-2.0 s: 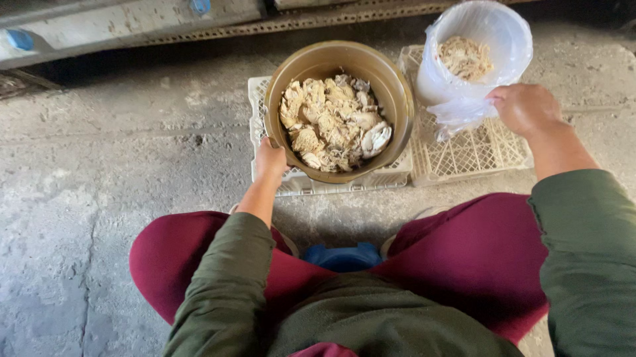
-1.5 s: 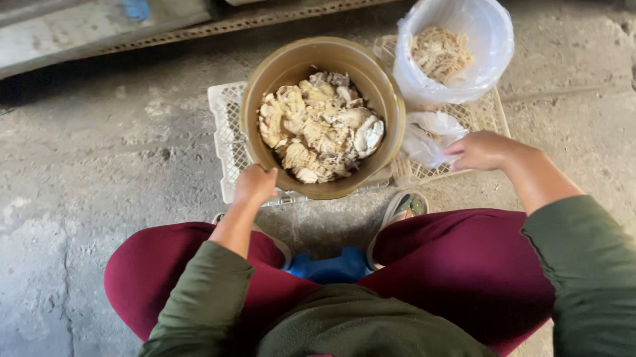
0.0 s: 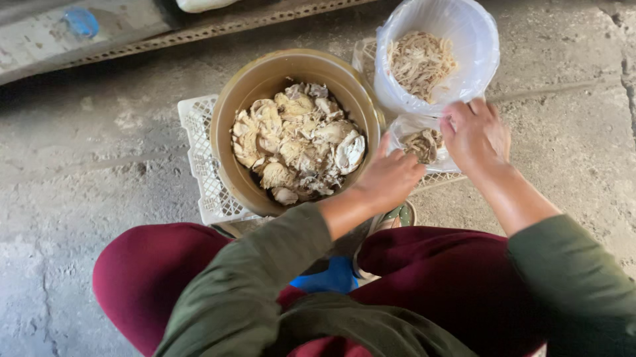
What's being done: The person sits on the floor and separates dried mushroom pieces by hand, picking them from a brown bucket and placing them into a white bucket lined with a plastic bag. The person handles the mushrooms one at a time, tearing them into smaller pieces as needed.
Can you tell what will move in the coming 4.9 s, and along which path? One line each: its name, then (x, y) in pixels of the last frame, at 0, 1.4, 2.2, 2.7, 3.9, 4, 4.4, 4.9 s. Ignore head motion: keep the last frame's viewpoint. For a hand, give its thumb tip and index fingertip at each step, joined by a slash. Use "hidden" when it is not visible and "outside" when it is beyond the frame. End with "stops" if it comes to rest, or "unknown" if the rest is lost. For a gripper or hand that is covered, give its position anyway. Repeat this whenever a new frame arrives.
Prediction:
small clear plastic bag of scraps: (421, 142) (376, 149) stops
large pale mushroom piece: hidden (327, 149) (287, 130) (274, 139) (276, 135) (273, 138) (273, 139) (256, 132)
left hand: (404, 179)/(413, 172) (256, 169)/(243, 132) (287, 150)/(291, 123) (278, 154)/(282, 126) (271, 144)/(274, 130) (277, 145)/(277, 131) (265, 138)/(269, 128) (258, 136)/(256, 117)
right hand: (441, 125)/(444, 112) (329, 162)/(331, 134) (307, 140)/(303, 119) (300, 153)/(301, 120) (300, 156)/(301, 129) (291, 158)/(292, 131) (303, 149)/(305, 143) (335, 144)/(328, 132)

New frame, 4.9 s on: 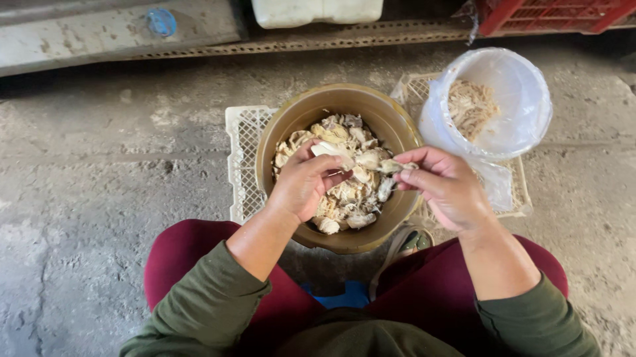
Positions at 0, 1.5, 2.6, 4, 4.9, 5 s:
large pale mushroom piece: (332, 154) (347, 174) (355, 167) stops
left hand: (336, 157)/(332, 140) (356, 187)/(355, 175) (353, 179)/(350, 171) (360, 175)/(358, 164) (355, 174)/(352, 162) (354, 175)/(353, 165)
right hand: (405, 174)/(398, 163) (384, 178)/(376, 176) (368, 179)/(369, 166) (373, 179)/(372, 172) (367, 180)/(368, 169) (368, 182)/(368, 170)

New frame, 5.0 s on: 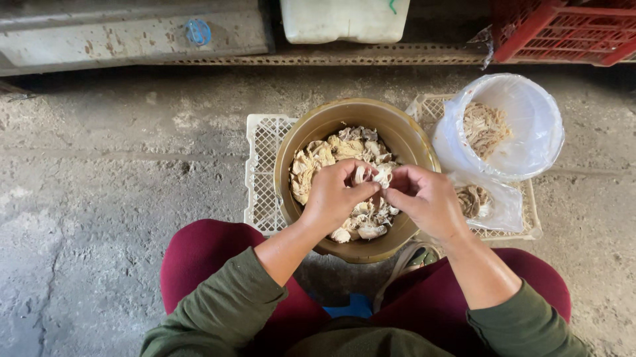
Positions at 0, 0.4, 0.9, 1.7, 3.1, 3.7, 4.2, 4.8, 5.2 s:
large pale mushroom piece: (373, 175) (381, 177) (379, 181) (381, 175) (392, 177) (382, 180) (397, 178) (392, 181) (390, 178)
left hand: (375, 185)/(374, 175) (366, 179)/(369, 175) (376, 191)/(377, 190) (379, 191)/(379, 186) (377, 188)/(378, 179) (380, 189)/(381, 179) (379, 189)/(381, 184) (383, 192)/(385, 190) (383, 190)/(380, 187)
right hand: (387, 192)/(387, 181) (404, 186)/(402, 185) (389, 197)/(386, 186) (403, 180)/(400, 178) (412, 177)/(408, 170) (393, 188)/(394, 177) (420, 175)/(416, 168) (396, 193)/(397, 185) (392, 193)/(393, 182)

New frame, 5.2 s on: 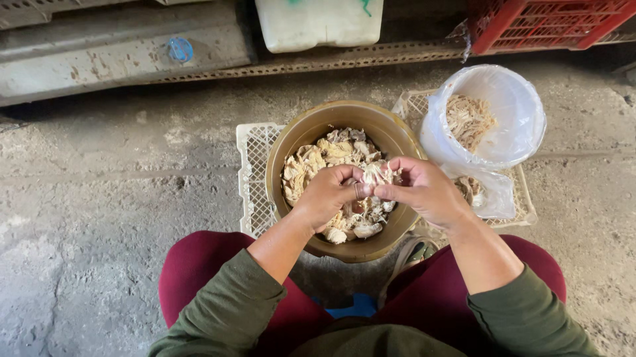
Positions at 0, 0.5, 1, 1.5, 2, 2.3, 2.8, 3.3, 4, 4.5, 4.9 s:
large pale mushroom piece: (376, 176) (389, 173) (378, 177) (377, 172) (385, 166) (377, 169) (375, 170) (375, 170) (380, 167) (381, 167) (374, 170)
left hand: (370, 188)/(368, 185) (364, 183)/(362, 184) (363, 185)/(371, 166) (364, 183)/(367, 174) (361, 176)/(359, 174) (367, 177)/(367, 171) (370, 179)/(370, 176) (365, 181)/(365, 172) (363, 174)/(360, 166) (362, 173)/(361, 165) (370, 180)/(367, 171)
right hand: (379, 190)/(379, 179) (403, 173)/(405, 166) (380, 181)/(376, 172) (379, 178)/(380, 170) (404, 157)/(403, 151) (378, 176)/(381, 167) (379, 179)/(380, 184) (379, 181)/(377, 176) (396, 169)/(389, 162) (391, 174)/(388, 164) (382, 183)/(380, 177)

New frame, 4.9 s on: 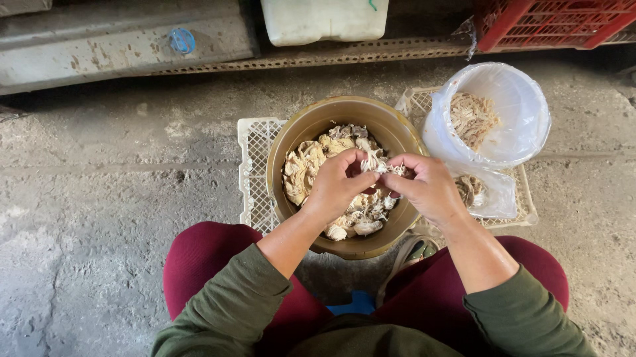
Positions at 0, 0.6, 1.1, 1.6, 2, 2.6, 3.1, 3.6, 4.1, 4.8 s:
large pale mushroom piece: (379, 166) (381, 162) (385, 163) (378, 165) (387, 168) (386, 171) (385, 169) (386, 166) (474, 127) hidden
left hand: (375, 175)/(372, 166) (371, 169)/(374, 166) (368, 167)/(371, 167) (361, 174)/(374, 160) (373, 179)/(378, 163) (370, 175)/(372, 168) (371, 178)/(373, 173) (369, 174)/(366, 172) (346, 161)/(352, 154) (343, 163)/(343, 152)
right hand: (386, 179)/(384, 173) (386, 170)/(384, 164) (388, 166)/(386, 166) (384, 170)/(387, 161) (385, 176)/(385, 172) (382, 181)/(383, 176) (394, 168)/(386, 159) (398, 155)/(392, 153) (484, 108)/(487, 117) (358, 183)/(350, 169)

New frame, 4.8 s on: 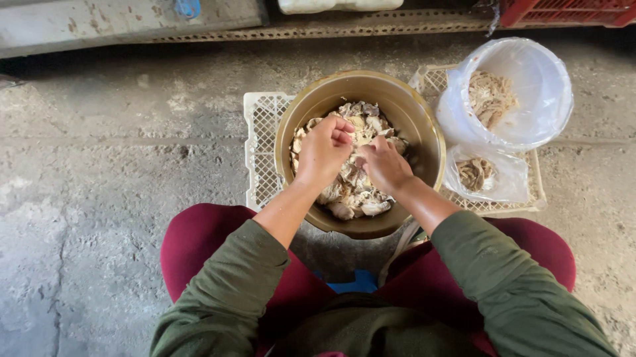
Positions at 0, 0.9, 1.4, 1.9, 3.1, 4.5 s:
small pale mushroom piece: hidden (395, 147) (382, 142) (364, 143) (385, 145) (381, 143)
left hand: (352, 143)/(352, 132) (375, 149)/(380, 138) (385, 157)/(382, 136) (369, 156)/(370, 137) (383, 154)/(381, 147) (374, 144)/(375, 131)
right hand: (365, 166)/(357, 151) (396, 154)/(398, 137) (395, 160)/(396, 148) (416, 141)/(412, 133) (409, 142)/(413, 131) (411, 134)/(406, 131)

